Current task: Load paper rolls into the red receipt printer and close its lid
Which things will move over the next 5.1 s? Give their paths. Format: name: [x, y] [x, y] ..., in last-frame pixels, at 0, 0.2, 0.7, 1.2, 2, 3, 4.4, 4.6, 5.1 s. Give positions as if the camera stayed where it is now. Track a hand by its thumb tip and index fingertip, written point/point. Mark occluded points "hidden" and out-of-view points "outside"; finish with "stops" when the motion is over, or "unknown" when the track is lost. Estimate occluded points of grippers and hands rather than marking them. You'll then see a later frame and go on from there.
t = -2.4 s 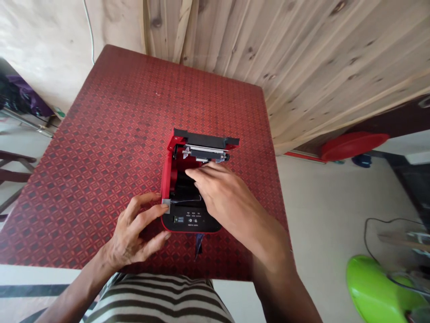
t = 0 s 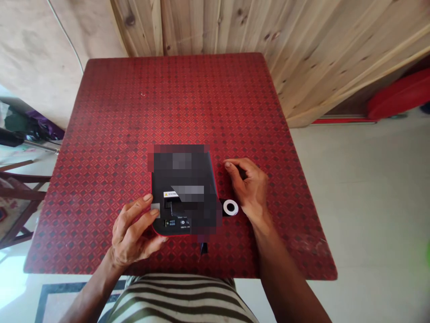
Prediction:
thinner black paper roll with white end: hidden hidden hidden [180, 182] [188, 191] [224, 155] stops
thicker black paper roll with white end: [229, 207] [229, 207] [229, 207] [229, 207] [229, 207] [227, 208] [177, 175] stops
right hand: [228, 163]/[221, 165] [228, 162]/[221, 165] [227, 163]/[221, 165] [205, 182]/[199, 182] [192, 191]/[186, 186] [237, 200]/[232, 187] [181, 175]/[174, 177] [178, 174]/[174, 178] [163, 238]/[150, 201]

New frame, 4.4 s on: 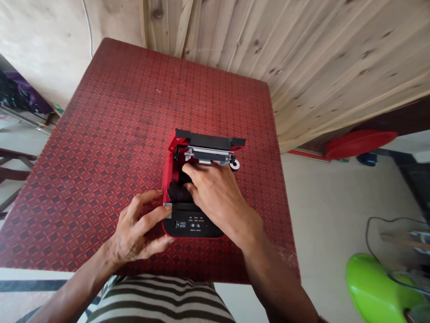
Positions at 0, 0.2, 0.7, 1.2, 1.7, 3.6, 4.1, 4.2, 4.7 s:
black and red receipt printer lid: [208, 145] [208, 145] [208, 145] [208, 145] [204, 173] [209, 143] stops
left hand: [170, 231]/[169, 209] [170, 232]/[169, 210] [171, 234]/[169, 209] [187, 153]/[177, 108] [198, 235]/[203, 187] [173, 240]/[171, 214] [171, 240]/[164, 213] [169, 237]/[163, 212] [163, 231]/[157, 211]
right hand: [190, 177]/[183, 178] [189, 176]/[183, 179] [181, 240]/[172, 200] [201, 220]/[190, 221] [213, 237]/[199, 227] unknown

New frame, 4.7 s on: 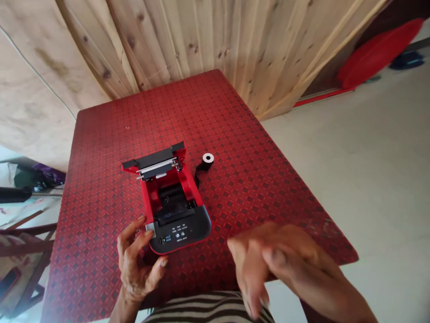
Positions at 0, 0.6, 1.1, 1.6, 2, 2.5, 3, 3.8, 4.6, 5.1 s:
thinner black paper roll with white end: [206, 161] [206, 161] [206, 161] [206, 161] [206, 161] [206, 161] [193, 175] [168, 200] [159, 203] [160, 204]
thicker black paper roll with white end: [171, 194] [167, 190] [165, 193] [236, 204] [223, 215] [219, 217] stops
left hand: [162, 253]/[149, 235] [163, 248]/[148, 227] [164, 250]/[149, 228] [165, 250]/[149, 227] [165, 249]/[149, 226] [165, 248]/[148, 227] [166, 250]/[150, 227] [166, 253]/[149, 227] [163, 256]/[149, 228] [127, 225]/[121, 197]
right hand: [263, 252]/[255, 309] [168, 193]/[168, 199] [170, 192]/[166, 195] [236, 214]/[234, 197] [225, 222]/[220, 211] [215, 169]/[211, 154] unknown

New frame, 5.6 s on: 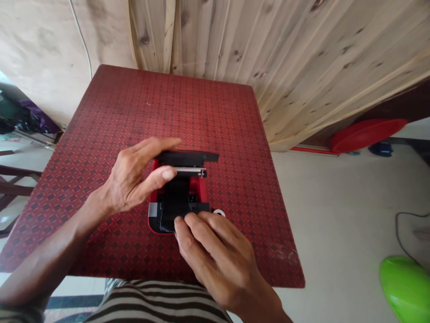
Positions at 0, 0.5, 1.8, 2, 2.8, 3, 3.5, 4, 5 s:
black and red receipt printer lid: [185, 161] [181, 174] [183, 146] stops
thinner black paper roll with white end: [177, 186] hidden hidden hidden [175, 179] [174, 180] [228, 168] [208, 166] [209, 166]
thicker black paper roll with white end: [219, 214] [219, 214] [219, 214] [219, 214] [219, 214] [219, 214] [219, 214] [219, 214] [186, 206]
left hand: [176, 174]/[182, 141] [173, 256]/[182, 194] [161, 228]/[155, 206] stops
right hand: [185, 233]/[176, 220] [188, 234]/[181, 221] [226, 187]/[219, 193] [226, 187]/[219, 193] [179, 180]/[173, 180] [175, 176]/[170, 176] [218, 175]/[222, 161] [203, 171]/[205, 164] [196, 220]/[183, 200]

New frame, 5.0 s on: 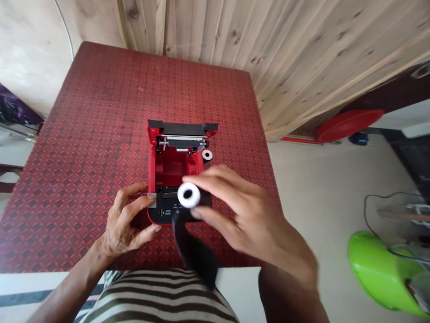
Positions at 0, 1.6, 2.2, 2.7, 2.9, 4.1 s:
black and red receipt printer lid: [183, 133] [183, 133] [181, 162] [180, 163] [180, 163] [183, 132]
thicker black paper roll with white end: [189, 196] [176, 173] stops
right hand: [200, 210]/[185, 191] [186, 204]/[176, 209] [189, 218]/[178, 208] [187, 216]/[177, 205] [183, 217]/[180, 206] [216, 188]/[211, 189]

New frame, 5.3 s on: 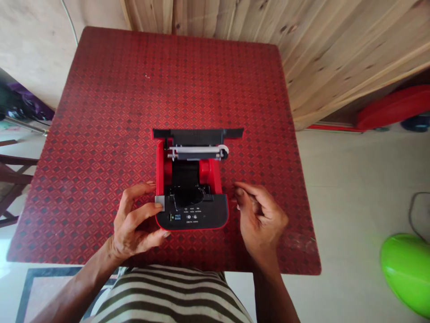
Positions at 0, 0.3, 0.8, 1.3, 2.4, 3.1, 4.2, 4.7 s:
thinner black paper roll with white end: [223, 152] [223, 152] [223, 152] [223, 152] [223, 152] hidden [183, 171] [171, 177]
thicker black paper roll with white end: [185, 172] [185, 172] [181, 167] [244, 179] [236, 211] [236, 211] hidden hidden
right hand: [237, 190]/[232, 186] [210, 190]/[196, 182] [183, 167]/[176, 170] [232, 189]/[235, 173] [240, 172]/[239, 159] unknown

